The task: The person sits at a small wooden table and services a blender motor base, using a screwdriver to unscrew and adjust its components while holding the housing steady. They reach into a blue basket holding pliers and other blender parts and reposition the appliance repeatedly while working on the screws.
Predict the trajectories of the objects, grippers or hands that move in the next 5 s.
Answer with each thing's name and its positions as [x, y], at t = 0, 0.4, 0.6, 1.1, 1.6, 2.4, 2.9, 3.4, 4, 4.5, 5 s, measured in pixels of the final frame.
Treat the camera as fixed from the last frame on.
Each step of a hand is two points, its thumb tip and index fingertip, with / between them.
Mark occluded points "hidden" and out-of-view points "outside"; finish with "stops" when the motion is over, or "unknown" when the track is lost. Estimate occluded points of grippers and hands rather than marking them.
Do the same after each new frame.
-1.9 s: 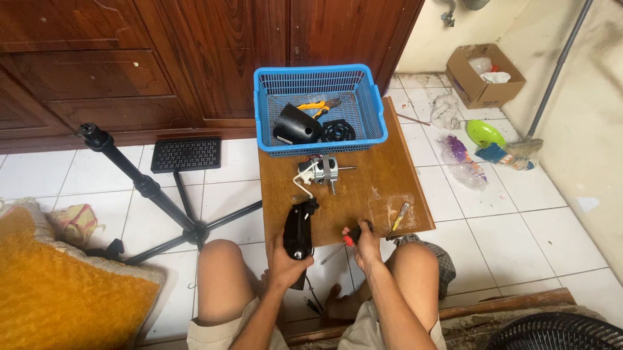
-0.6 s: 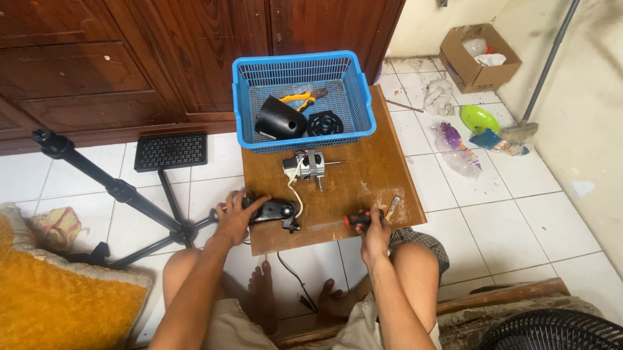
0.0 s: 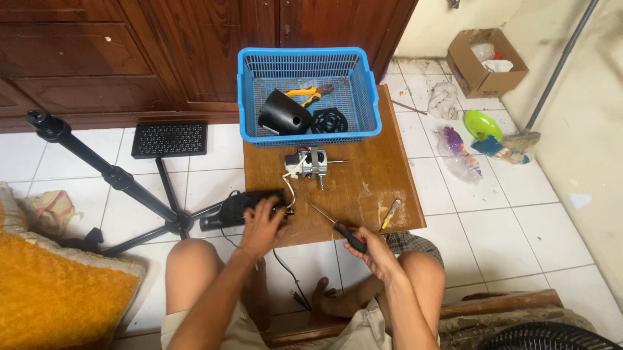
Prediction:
black plastic appliance housing: [243, 209] [240, 217] [245, 218] [266, 213] [260, 211] [255, 206] [244, 204] [243, 203] [247, 203] [248, 198] [251, 199]
red and black screwdriver: [344, 231] [344, 233] [349, 234] [359, 251] [351, 246] [339, 243] [326, 244] [322, 257] [325, 255] [324, 254] [327, 260]
left hand: [288, 230]/[284, 211] [293, 226]/[285, 207] [299, 221]/[290, 212] [306, 239]/[303, 231] [296, 238]/[293, 231] [287, 239]/[287, 233] [274, 232]/[277, 223] [260, 240]/[276, 227] [273, 240]/[279, 233] [271, 234]/[279, 222] [269, 244]/[283, 230]
right hand: [356, 229]/[351, 236] [355, 234]/[348, 235] [357, 245]/[355, 236] [372, 259]/[364, 250] [362, 255]/[356, 248] [350, 250]/[346, 248] [336, 255]/[338, 239] [330, 251]/[327, 275] [336, 258]/[331, 246] [330, 268]/[334, 252] [340, 253]/[329, 273]

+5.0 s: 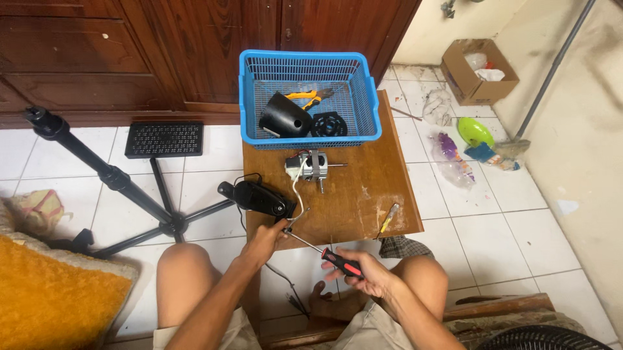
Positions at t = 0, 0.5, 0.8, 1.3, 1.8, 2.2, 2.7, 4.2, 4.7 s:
black plastic appliance housing: [259, 198] [264, 192] [257, 194] [255, 202] [272, 209] [267, 218] [272, 212] [286, 209] [279, 210]
red and black screwdriver: [329, 256] [328, 255] [328, 251] [334, 246] [344, 197] [336, 176] [327, 169] [337, 170] [330, 167]
left hand: [274, 241]/[288, 228] [277, 236]/[290, 226] [284, 228]/[286, 220] [287, 231]/[289, 221] [295, 218]/[288, 213] [303, 220]/[294, 216] [299, 215]/[290, 211] [307, 213]/[301, 206] [300, 214]/[296, 208]
right hand: [341, 249]/[330, 268] [331, 265]/[333, 250] [350, 252]/[332, 245] [341, 256]/[342, 243] [356, 187]/[378, 177] [348, 161]/[366, 145] [338, 152]/[352, 138] [345, 146]/[355, 133] [352, 144]/[353, 130]

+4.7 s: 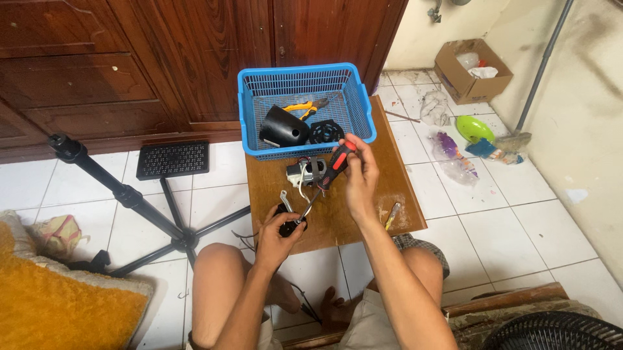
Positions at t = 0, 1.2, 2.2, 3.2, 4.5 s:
black plastic appliance housing: [282, 223] [274, 225] [269, 225] [265, 227] [270, 252]
red and black screwdriver: [328, 177] [321, 180] [318, 180] [327, 179] [283, 243]
small flat metal link: [285, 201] [280, 204] [276, 205] [273, 205] [267, 205]
left hand: [304, 226]/[299, 219] [297, 229]/[292, 221] [296, 229]/[289, 222] [291, 230]/[287, 225] [284, 228]/[281, 215]
right hand: [347, 152]/[347, 138] [341, 154]/[339, 136] [339, 154]/[337, 141] [350, 159]/[356, 142] [265, 251]/[280, 246]

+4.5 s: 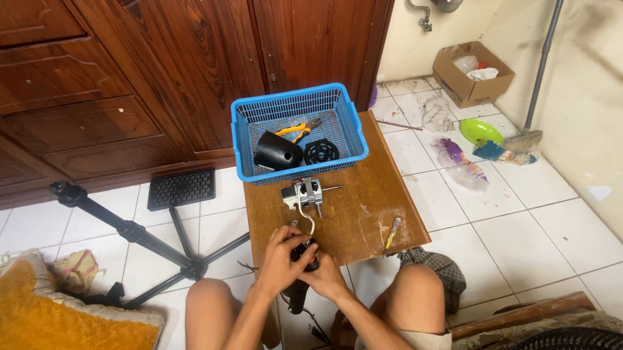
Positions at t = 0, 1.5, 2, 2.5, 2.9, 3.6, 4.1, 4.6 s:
black plastic appliance housing: [300, 272] [294, 274] [293, 272] [282, 283] [283, 286] [281, 289] [292, 294] [273, 286]
red and black screwdriver: [311, 262] [308, 265] [310, 262] [327, 252] [319, 255] [343, 205] [343, 261] [360, 248]
small flat metal link: [293, 226] [294, 237] [297, 232] [293, 242] [304, 241] [312, 154] [302, 129] [302, 129]
left hand: [313, 248]/[308, 235] [282, 149]/[290, 157] [257, 232]/[262, 231] [291, 274]/[282, 252] [293, 274]/[281, 254] [286, 268]/[279, 254] [290, 261]/[285, 250] [244, 255]/[291, 257]
right hand: [294, 271]/[309, 265] [292, 272]/[305, 269] [294, 269]/[306, 269] [304, 254]/[313, 238] [308, 251]/[310, 247] [321, 171]/[319, 170] [349, 232]/[353, 230] [379, 227]/[371, 230]

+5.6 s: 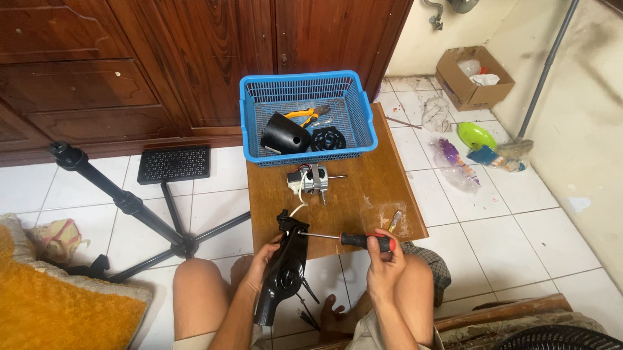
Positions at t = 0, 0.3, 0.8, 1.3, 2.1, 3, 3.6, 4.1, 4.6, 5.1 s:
black plastic appliance housing: [284, 270] [285, 271] [291, 276] [296, 280] [292, 285] [273, 249] [264, 255] [262, 273] [265, 271] [287, 282]
red and black screwdriver: [350, 239] [345, 237] [317, 229] [304, 235] [317, 234] [329, 258] [322, 265] [321, 274] [323, 271] [317, 230]
left hand: [276, 245]/[288, 235] [278, 246]/[291, 236] [300, 264]/[295, 243] [302, 266]/[299, 247] [299, 269]/[299, 253] [286, 256]/[271, 232] [282, 256]/[263, 233] [278, 266]/[265, 245] [284, 265]/[268, 243] [294, 254]/[295, 246]
right hand: [371, 239]/[377, 231] [362, 237]/[371, 226] [312, 234]/[320, 216] [312, 214]/[308, 227] [303, 237]/[310, 239] [343, 258]/[333, 258] [327, 270]/[321, 262] [330, 285]/[320, 263] [325, 277]/[325, 275] [308, 237]/[329, 221]

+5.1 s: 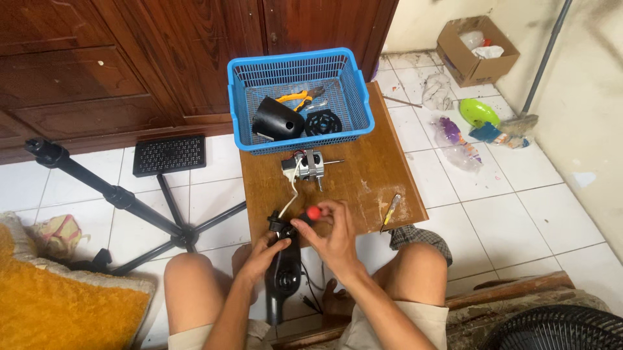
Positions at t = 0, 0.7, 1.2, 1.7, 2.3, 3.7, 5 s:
black plastic appliance housing: [282, 269] [288, 266] [290, 261] [288, 261] [289, 261] [290, 261] [288, 252]
red and black screwdriver: [308, 217] [290, 211] [291, 210] [285, 209] [282, 210] [290, 212] [339, 216]
left hand: [289, 241]/[290, 233] [282, 234]/[284, 235] [281, 232]/[285, 230] [279, 232]/[284, 229] [280, 232]/[285, 230] [283, 234]/[285, 229] [281, 225]/[283, 224]
right hand: [299, 224]/[319, 208] [290, 214]/[290, 194] [290, 215]/[290, 196] [286, 215]/[283, 193] [282, 216]/[280, 197] [283, 216]/[287, 197] [361, 191]/[361, 180]

